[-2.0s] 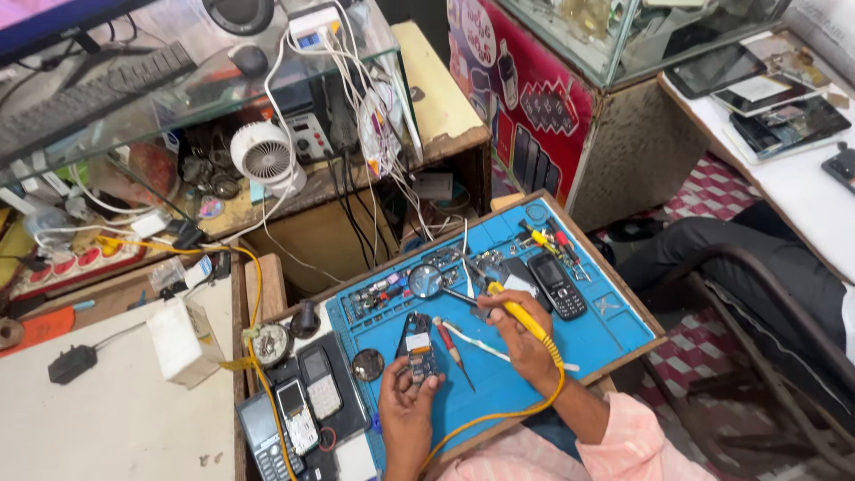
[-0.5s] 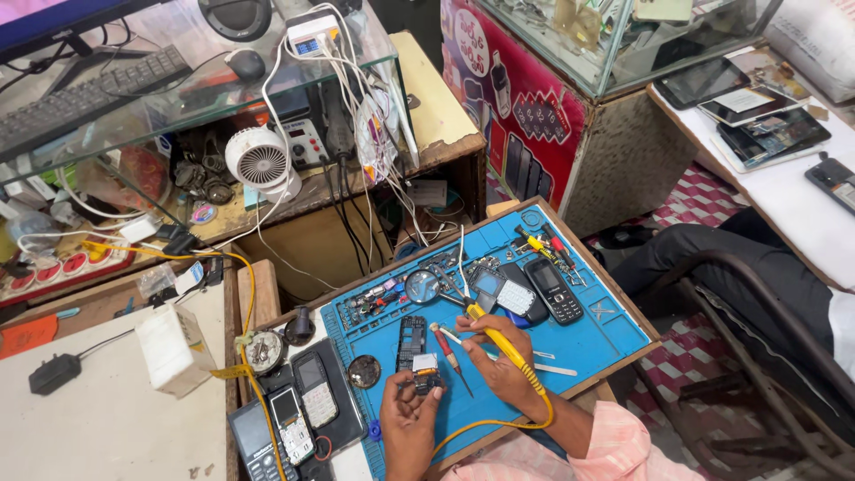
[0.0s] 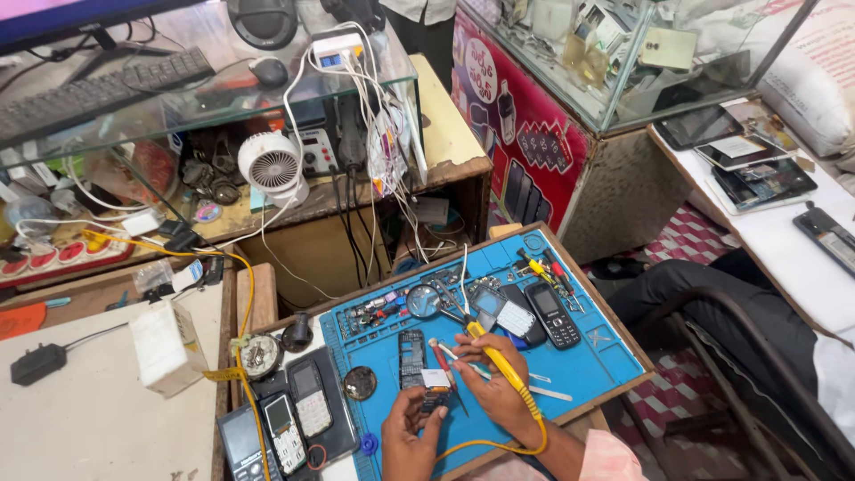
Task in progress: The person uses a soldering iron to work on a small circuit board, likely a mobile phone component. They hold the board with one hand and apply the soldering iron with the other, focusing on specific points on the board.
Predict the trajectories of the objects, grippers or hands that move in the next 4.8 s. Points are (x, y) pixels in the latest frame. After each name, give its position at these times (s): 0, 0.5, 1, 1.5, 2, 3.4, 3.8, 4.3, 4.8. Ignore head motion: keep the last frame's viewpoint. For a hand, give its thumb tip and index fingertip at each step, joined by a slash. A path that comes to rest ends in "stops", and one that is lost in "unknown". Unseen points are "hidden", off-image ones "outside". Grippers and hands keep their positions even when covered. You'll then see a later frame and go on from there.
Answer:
left hand: (445, 409)/(432, 390) (448, 409)/(437, 388) (452, 409)/(437, 382) (401, 455)/(391, 398) (393, 439)/(391, 404) (438, 453)/(397, 382) (300, 431)/(259, 293) (159, 435)/(133, 248) (434, 430)/(404, 404)

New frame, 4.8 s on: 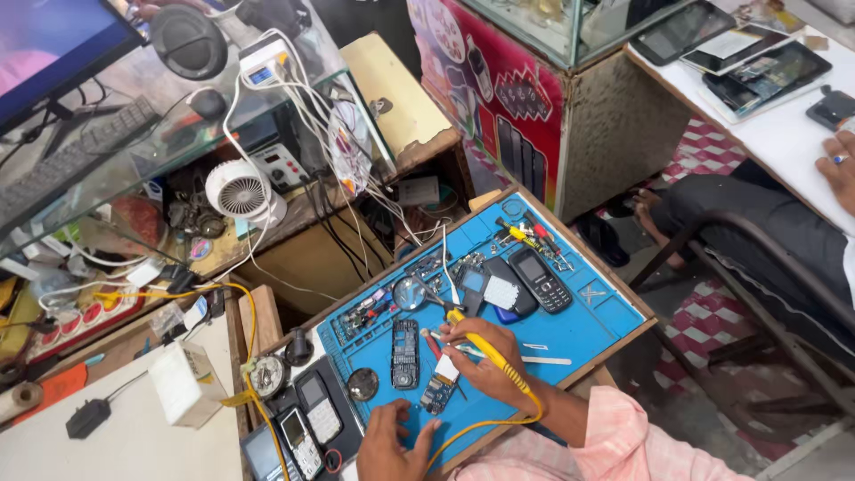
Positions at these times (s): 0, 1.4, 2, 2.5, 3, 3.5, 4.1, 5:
yellow soldering iron: (478, 343) (477, 341) (477, 348) (471, 352) (466, 353) (463, 362) stops
left hand: (439, 413)/(408, 394) (439, 409)/(427, 390) (430, 407)/(420, 394) (443, 408)/(428, 390) (442, 403)/(428, 390) (434, 398)/(424, 385) (431, 395)/(425, 385) (431, 402)/(418, 375)
right hand: (447, 346)/(453, 327) (446, 349)/(452, 328) (444, 355)/(451, 336) (438, 358)/(445, 337) (434, 366)/(442, 342) (434, 374)/(438, 352) stops

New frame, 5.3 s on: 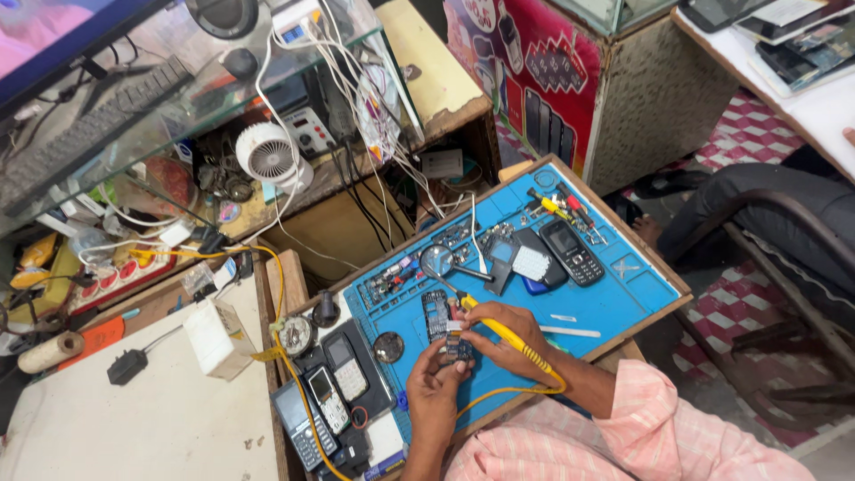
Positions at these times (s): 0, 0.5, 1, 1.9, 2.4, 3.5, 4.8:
left hand: (461, 364)/(447, 338) (460, 361)/(446, 336) (458, 356)/(448, 332) (468, 361)/(451, 339) (466, 361)/(452, 340) (479, 366)/(462, 343) (469, 362)/(456, 337)

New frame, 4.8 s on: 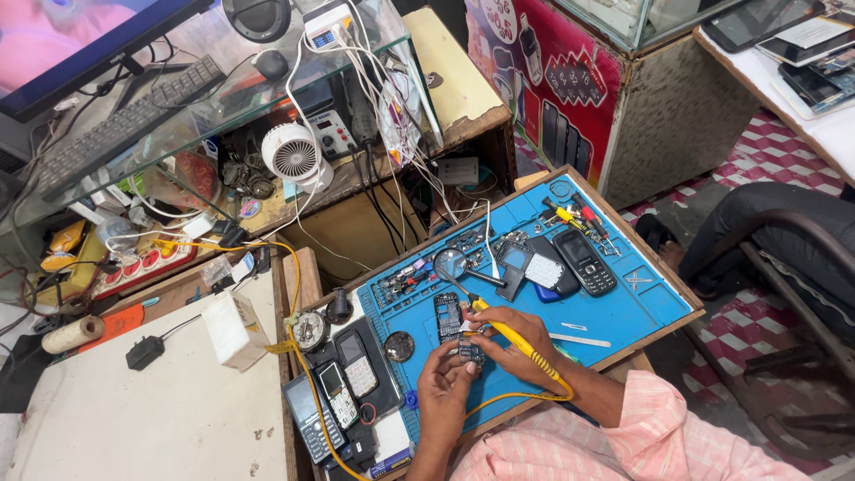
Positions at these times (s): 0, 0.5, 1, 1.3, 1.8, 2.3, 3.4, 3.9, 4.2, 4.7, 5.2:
yellow soldering iron: (504, 330) (502, 333) (504, 332) (502, 330) (516, 323) (523, 304) (542, 332) (543, 339) (538, 339) (519, 322) (504, 327)
small circuit board with white display: (470, 346) (469, 347) (467, 346) (468, 347) (460, 339) (479, 330) (465, 324) (462, 323) (444, 326) (428, 331) (431, 336)
black phone housing shell: (449, 318) (449, 318) (449, 318) (449, 318) (449, 318) (449, 318) (449, 318) (449, 318) (449, 318) (441, 301) (454, 332)
left hand: (472, 367)/(460, 342) (473, 369)/(461, 346) (473, 370)/(461, 352) (474, 370)/(466, 350) (467, 363)/(455, 344) (467, 356)/(461, 343) (501, 351)/(492, 346) (481, 345)/(477, 341) (442, 335)/(445, 332) (406, 337)/(419, 331) (417, 338)/(424, 334)
right hand: (476, 340)/(475, 315) (474, 343)/(474, 316) (473, 341)/(474, 314) (472, 341)/(474, 314) (481, 334)/(493, 306) (488, 316)/(502, 288) (511, 332)/(519, 317) (511, 341)/(519, 324) (505, 344)/(513, 324) (487, 334)/(496, 310) (471, 339)/(478, 312)

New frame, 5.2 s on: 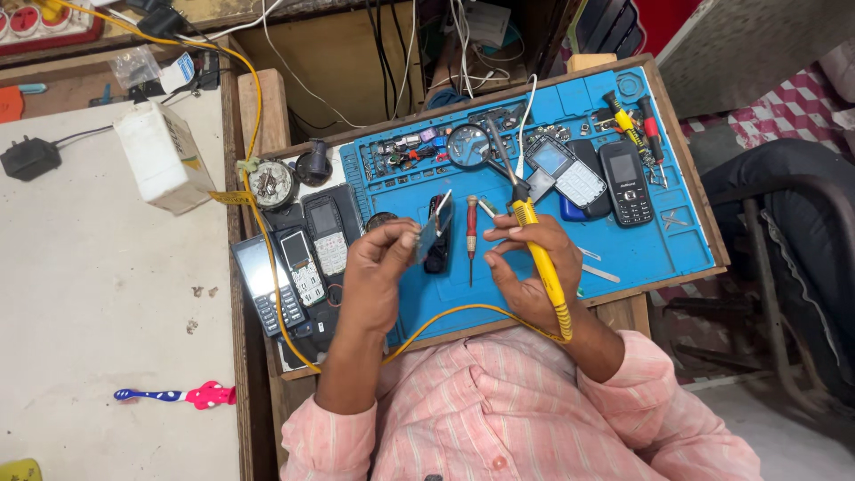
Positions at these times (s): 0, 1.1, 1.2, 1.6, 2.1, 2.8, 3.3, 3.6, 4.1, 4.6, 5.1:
yellow soldering iron: (537, 250) (518, 254) (519, 253) (525, 248) (524, 247) (527, 231) (523, 233) (528, 233) (526, 234) (530, 236) (532, 238)
small circuit board with white display: (430, 234) (455, 234) (455, 235) (456, 237) (454, 231) (457, 228) (455, 235) (458, 238) stops
left hand: (413, 232)/(420, 230) (469, 264)/(463, 253) (468, 264)/(465, 251) (464, 270)/(471, 250) (467, 266)/(468, 250) (461, 263)/(446, 250) stops
right hand: (487, 252)/(514, 225) (474, 272)/(501, 235) (476, 270)/(502, 234) (478, 266)/(508, 230) (477, 266)/(506, 230) (479, 254)/(513, 215) (480, 251)/(510, 217) (478, 251)/(514, 219) (479, 248)/(512, 218) (481, 253)/(517, 223) (482, 255)/(520, 223)

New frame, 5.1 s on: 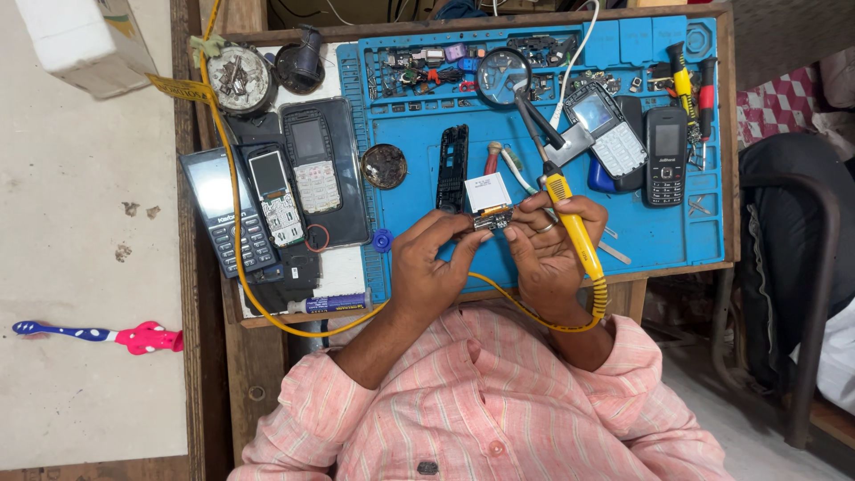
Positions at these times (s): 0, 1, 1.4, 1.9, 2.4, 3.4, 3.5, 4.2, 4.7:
yellow soldering iron: (573, 223) (572, 226) (571, 221) (572, 231) (618, 242) (639, 248) (637, 248) (632, 232) (633, 250)
small circuit board with white display: (492, 211) (494, 214) (490, 202) (477, 209) (463, 202) (456, 212) (443, 224) (404, 238) (438, 214)
left hand: (485, 234)/(474, 221) (483, 234)/(477, 227) (487, 237)/(479, 209) (484, 239)/(476, 220) (470, 229)/(457, 197) (453, 236)/(454, 203) (439, 250)/(438, 220) (404, 268)/(389, 232) (448, 243)/(418, 197)
right hand: (509, 231)/(564, 204) (508, 233)/(560, 211) (505, 231)/(558, 203) (503, 239)/(554, 212) (623, 251)/(619, 211) (644, 257)/(645, 216) (641, 255)/(643, 211) (636, 248)/(644, 204) (635, 256)/(641, 212)

